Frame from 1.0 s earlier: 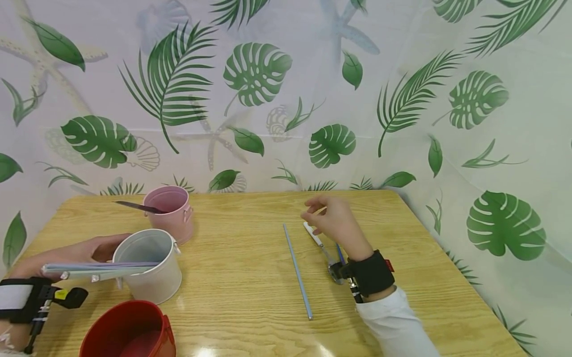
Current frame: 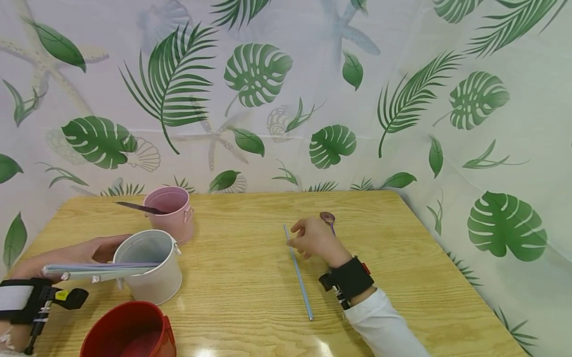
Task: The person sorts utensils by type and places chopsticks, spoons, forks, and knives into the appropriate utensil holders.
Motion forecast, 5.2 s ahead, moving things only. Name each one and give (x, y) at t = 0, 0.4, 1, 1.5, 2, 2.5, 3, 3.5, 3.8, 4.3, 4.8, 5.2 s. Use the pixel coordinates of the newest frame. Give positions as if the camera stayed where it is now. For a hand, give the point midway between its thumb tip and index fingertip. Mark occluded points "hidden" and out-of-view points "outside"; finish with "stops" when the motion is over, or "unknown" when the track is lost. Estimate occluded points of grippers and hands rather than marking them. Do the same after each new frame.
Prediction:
light blue chopstick: (298, 270) (298, 270) (298, 270) (297, 271) (297, 271) (298, 273) (299, 274) (297, 271) (296, 265) (292, 257) (289, 247) (283, 232)
right hand: (298, 232) (298, 234) (298, 241) (298, 244) (298, 247) (299, 247) (298, 249) (296, 246) (295, 242) (292, 236) (290, 228) (289, 218)

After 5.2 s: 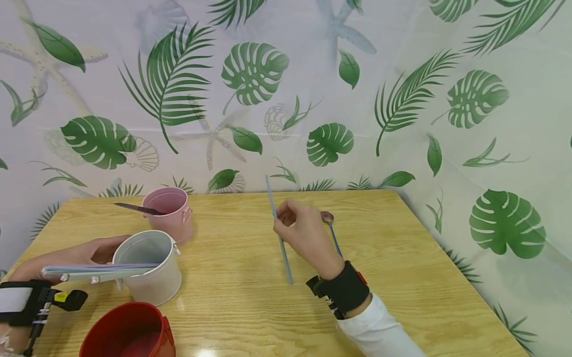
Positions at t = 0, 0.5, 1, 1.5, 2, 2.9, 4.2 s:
light blue chopstick: (279, 230) (270, 216) (259, 216) (230, 216) (191, 220) (148, 243) (121, 265)
right hand: (286, 217) (279, 211) (269, 215) (243, 216) (208, 221) (169, 242) (157, 259)

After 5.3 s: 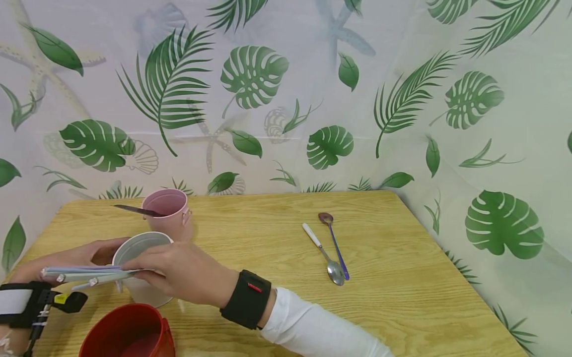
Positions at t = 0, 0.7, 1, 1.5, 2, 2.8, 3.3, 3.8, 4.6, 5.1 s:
left hand: (152, 252) (154, 251) (156, 250) (156, 250) (158, 251) (152, 249) (129, 281) (124, 312) (139, 321) (139, 321)
right hand: (153, 268) (166, 259) (189, 244) (225, 233) (269, 227) (310, 231) (321, 230) (327, 228) (337, 222) (336, 227)

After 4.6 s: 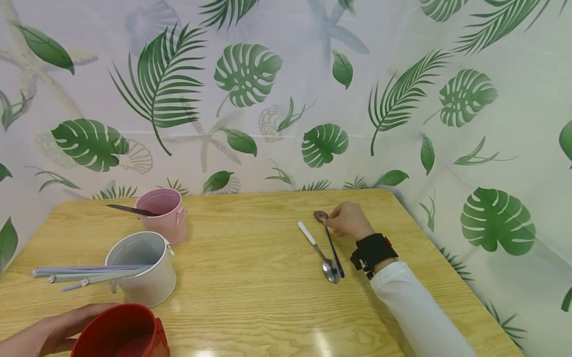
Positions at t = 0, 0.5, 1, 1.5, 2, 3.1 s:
purple metal spoon: (331, 241) (331, 241) (334, 241) (337, 238) (320, 219) hidden
right hand: (332, 219) (332, 224) (333, 223) (334, 217) (320, 200) unknown

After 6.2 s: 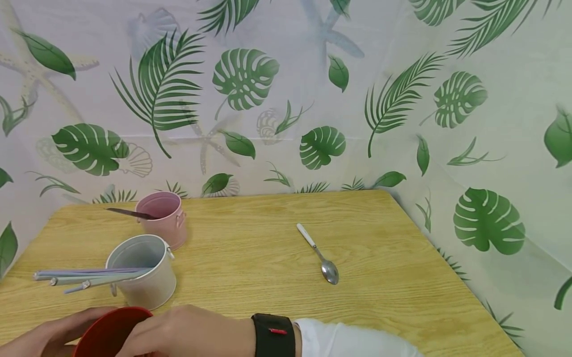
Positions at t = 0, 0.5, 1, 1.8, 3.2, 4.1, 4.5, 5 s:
white-handled steel spoon: (318, 252) (318, 252) (318, 252) (318, 252) (316, 251) (274, 235) (255, 232) (214, 251)
right hand: outside (177, 315) (246, 247) (296, 211) (311, 233) (275, 220) (257, 216) (224, 230)

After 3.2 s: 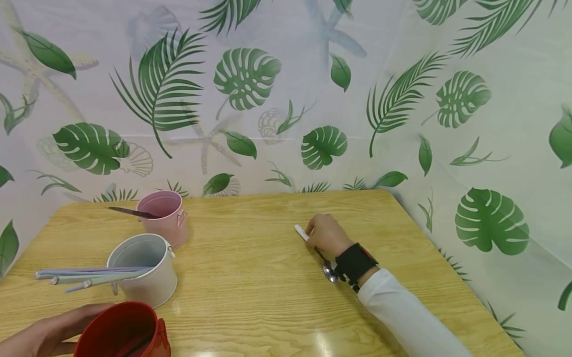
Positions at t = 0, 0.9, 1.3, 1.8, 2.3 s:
white-handled steel spoon: (318, 252) (277, 236) (259, 234) (219, 253) hidden
right hand: (313, 234) (277, 221) (260, 216) (227, 232) unknown

